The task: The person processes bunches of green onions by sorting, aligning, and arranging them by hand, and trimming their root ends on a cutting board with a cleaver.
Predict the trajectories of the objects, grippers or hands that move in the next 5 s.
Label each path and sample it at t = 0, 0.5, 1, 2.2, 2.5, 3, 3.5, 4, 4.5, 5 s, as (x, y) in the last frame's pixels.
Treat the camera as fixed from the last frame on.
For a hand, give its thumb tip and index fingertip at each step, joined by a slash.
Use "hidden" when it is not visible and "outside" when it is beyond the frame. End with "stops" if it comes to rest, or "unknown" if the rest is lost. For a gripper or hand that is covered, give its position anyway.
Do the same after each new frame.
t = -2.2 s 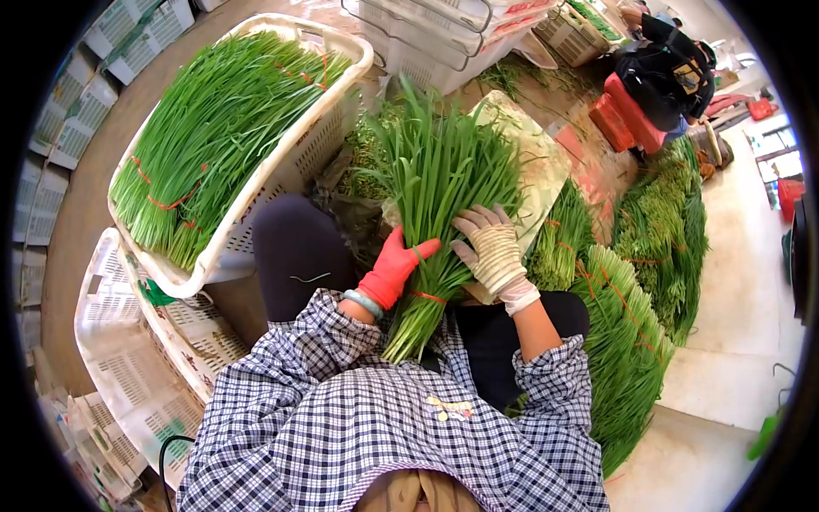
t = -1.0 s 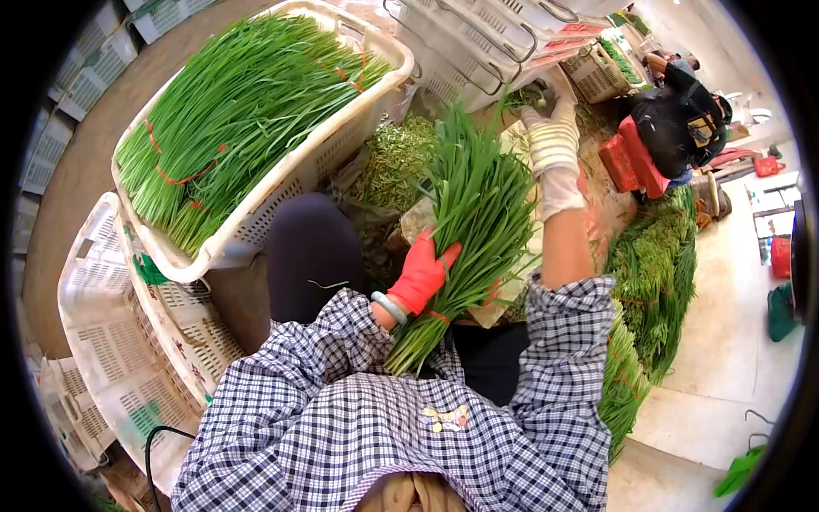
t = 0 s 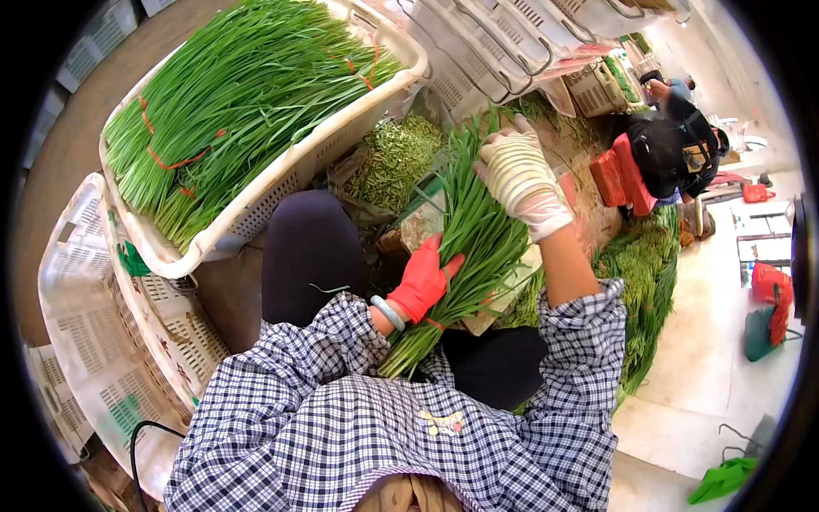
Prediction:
bunch of green onions tied with a red band: (468, 243) (459, 246) (454, 243) (395, 235) (408, 233) (341, 232) (339, 222) (342, 208) (378, 211) (355, 224)
left hand: (460, 257)/(451, 235) (444, 246)/(444, 234) (426, 235)/(422, 225) (326, 255)/(325, 200) (399, 277)/(418, 201) (293, 168)/(292, 143) (327, 179)/(330, 150) (288, 166)/(290, 143) (378, 204)/(387, 132) (335, 202)/(367, 164)
right hand: (475, 163)/(492, 155) (480, 210)/(482, 203) (512, 295)/(521, 283) (405, 285)/(384, 249) (405, 240)/(389, 224) (414, 285)/(404, 270) (508, 274)/(531, 240) (339, 288)/(351, 244) (330, 259)/(352, 220) (344, 264)/(360, 229)

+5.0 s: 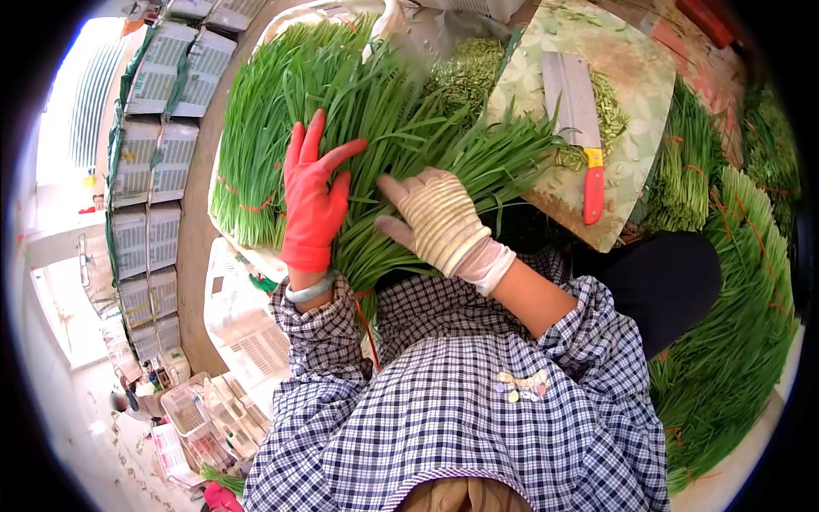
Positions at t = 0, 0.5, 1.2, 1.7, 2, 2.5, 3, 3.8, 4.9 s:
bunch of green onions tied with a red band: (377, 186) (377, 181) (385, 171) (390, 165) (407, 158) (422, 161) (415, 158) (376, 180) (361, 184)
left hand: (350, 176)/(348, 130) (350, 180)/(342, 136) (351, 179)/(343, 128) (355, 180)/(345, 131) (381, 180)/(344, 133) unknown
right hand: (382, 227)/(391, 186) (376, 213)/(395, 181) (376, 150)/(384, 137) (447, 33)/(449, 16) (500, 80)/(487, 58) (541, 118)/(529, 100) (524, 123)/(523, 119) (404, 273)/(392, 221) (406, 281)/(393, 232)

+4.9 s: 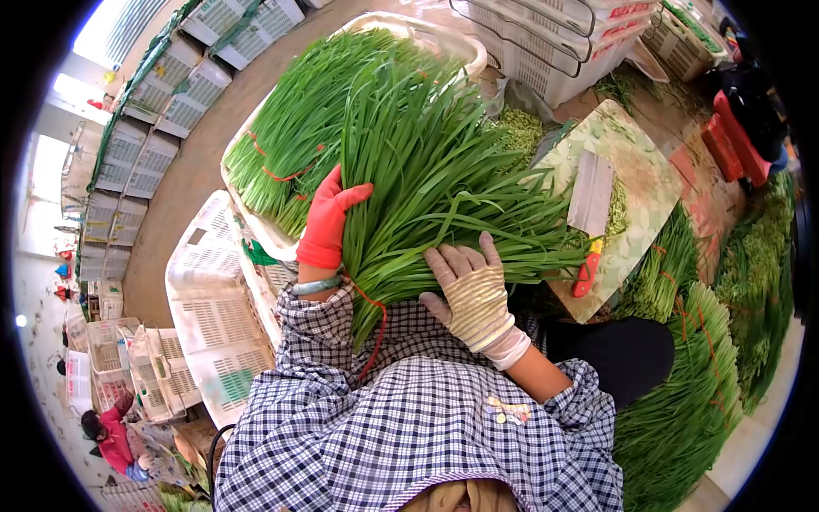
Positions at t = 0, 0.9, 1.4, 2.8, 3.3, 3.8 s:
bunch of green onions tied with a red band: (420, 198) (427, 210) (430, 208) (439, 204) (444, 197) (440, 222)
left hand: (369, 188)/(370, 158) (400, 201)/(399, 156) (399, 202)/(399, 157) (414, 205)/(409, 151) (413, 204)/(405, 147) (380, 271)/(378, 244)
right hand: (425, 297)/(432, 250) (433, 160)/(439, 141) (435, 163)/(438, 132) (457, 135)/(473, 122) (547, 118)/(558, 95) (479, 274)/(457, 269)

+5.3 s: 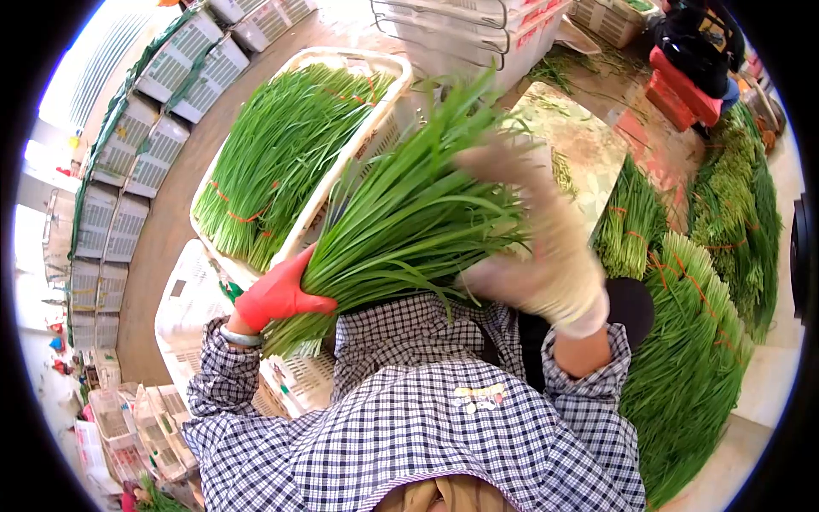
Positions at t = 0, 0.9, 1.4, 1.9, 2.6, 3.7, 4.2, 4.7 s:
bunch of green onions tied with a red band: (403, 224) (358, 241) (399, 242) (400, 282) (421, 245) (397, 276) (410, 261) (425, 241)
left hand: (336, 308)/(336, 245) (243, 283)/(277, 204) (367, 194)/(393, 133) (410, 252)/(434, 186) (355, 184)/(413, 170) (362, 190)/(408, 175) (354, 212)/(407, 174) (372, 216)/(399, 167)
right hand: (462, 274)/(469, 151) (373, 244)/(348, 183) (443, 166)/(458, 81) (359, 166)/(350, 138) outside (361, 199)/(370, 198) outside (423, 255)/(466, 173)

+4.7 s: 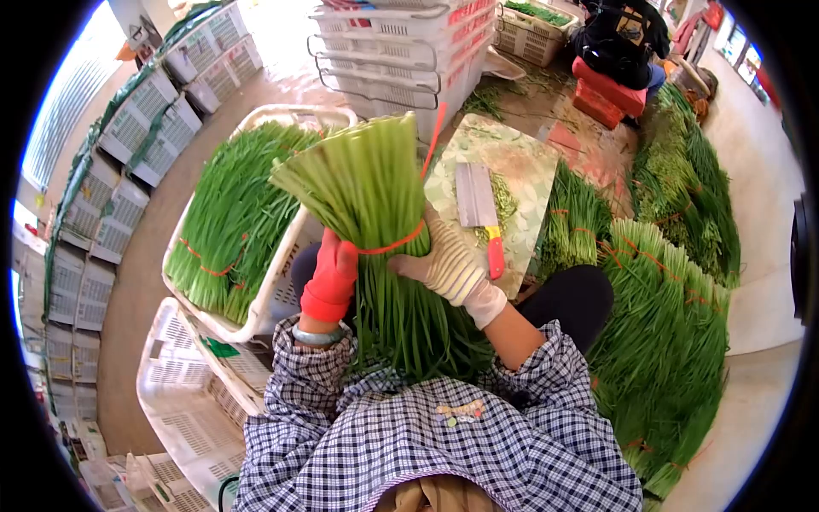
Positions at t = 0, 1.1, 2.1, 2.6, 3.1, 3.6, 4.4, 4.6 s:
bunch of green onions tied with a red band: (390, 256) (403, 279) (412, 224) (394, 227) (392, 233) (398, 228) (390, 229) (388, 229)
cleaver with a red and yellow handle: (481, 215) (481, 215) (537, 210) (494, 235) (545, 225) (507, 238) (493, 242) (495, 250)
left hand: (346, 238)/(360, 200) (357, 283)/(413, 246) (434, 213)/(424, 207) (436, 229)/(430, 210) (455, 250)/(466, 196) (462, 241)/(462, 204) (462, 239)/(460, 211) (463, 239)/(460, 214)
right hand: (390, 267)/(415, 197) (416, 249)/(418, 227) (528, 231)/(537, 210) (497, 247)/(495, 253) (541, 240)/(537, 243) (512, 267)/(518, 253) (501, 270)/(509, 270) (504, 275)/(511, 281)

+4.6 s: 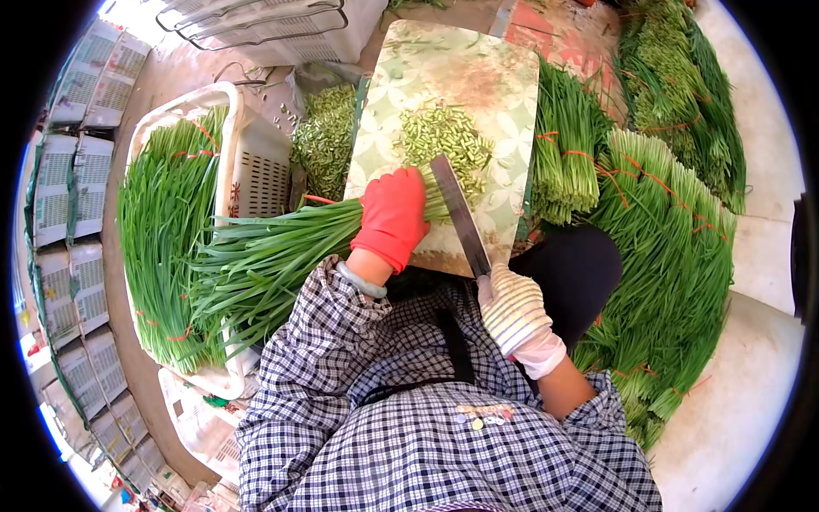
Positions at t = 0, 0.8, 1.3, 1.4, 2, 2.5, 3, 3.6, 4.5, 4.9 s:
bunch of green onions tied with a red band: (320, 241) (324, 236) (317, 236) (314, 238) (247, 326) (344, 329) (355, 365) (249, 317) (101, 284) (129, 241)
cleaver with a red and yellow handle: (468, 238) (448, 200) (451, 204) (462, 228) (451, 190) stops
left hand: (422, 218)/(411, 187) (423, 213)/(415, 186) (423, 214)/(412, 187) (422, 213)/(411, 185) (257, 262)/(192, 101) (362, 336)/(305, 206) (362, 396)/(340, 304) (195, 298)/(189, 257) (140, 363)/(103, 321) (181, 396)/(170, 391)
right hand: (485, 278)/(495, 278) (454, 232)/(469, 233) (456, 226)/(467, 224) (462, 242)/(473, 242) (382, 255)/(425, 140) (329, 370)/(289, 169) (63, 371)/(127, 254) (402, 290)/(366, 203) (168, 269)/(89, 215) (131, 209)/(90, 242)

